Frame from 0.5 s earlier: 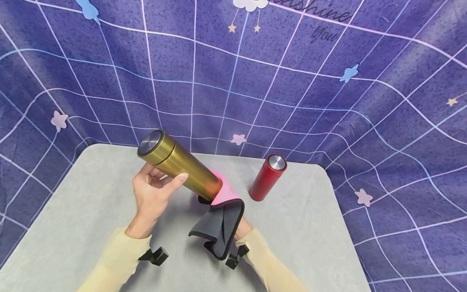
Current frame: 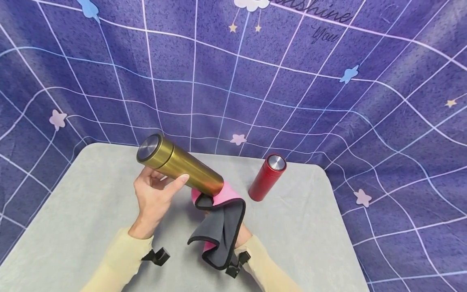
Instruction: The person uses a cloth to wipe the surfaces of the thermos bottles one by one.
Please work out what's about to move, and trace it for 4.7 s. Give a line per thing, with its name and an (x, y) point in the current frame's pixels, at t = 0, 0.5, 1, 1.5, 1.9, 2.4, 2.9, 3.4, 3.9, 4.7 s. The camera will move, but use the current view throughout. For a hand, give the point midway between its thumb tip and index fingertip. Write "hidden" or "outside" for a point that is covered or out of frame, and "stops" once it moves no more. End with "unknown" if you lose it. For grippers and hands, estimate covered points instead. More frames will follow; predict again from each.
gold thermos bottle: (184, 167) (182, 167) (181, 170) (183, 178) (184, 182) (186, 177) (186, 172) (182, 166) (176, 167) (171, 173)
pink and gray cloth: (221, 219) (223, 216) (227, 202) (228, 199) (226, 202) (230, 209) (226, 215) (222, 221) (224, 218) (229, 211)
left hand: (174, 170) (174, 170) (174, 173) (175, 180) (175, 184) (178, 179) (176, 173) (172, 168) (165, 170) (164, 173)
right hand: (222, 223) (220, 193) (215, 186) (213, 185) (211, 185) (213, 182) (202, 191) (209, 194) (220, 193) (224, 188)

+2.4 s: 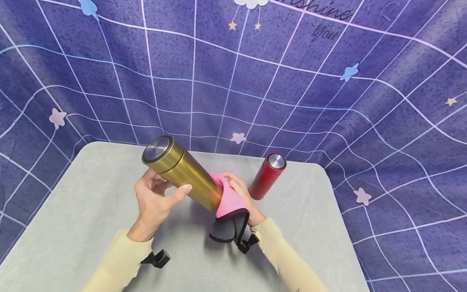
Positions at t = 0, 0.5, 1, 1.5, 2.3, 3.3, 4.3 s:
gold thermos bottle: (186, 175) (185, 171) (182, 165) (175, 166) (171, 171) (183, 175) hidden
pink and gray cloth: (230, 208) (226, 213) (221, 219) (224, 217) (228, 209) (280, 230) hidden
left hand: (178, 178) (176, 172) (172, 167) (164, 168) (164, 171) (178, 174) unknown
right hand: (213, 180) (202, 190) (209, 193) (220, 192) (223, 187) (271, 206) unknown

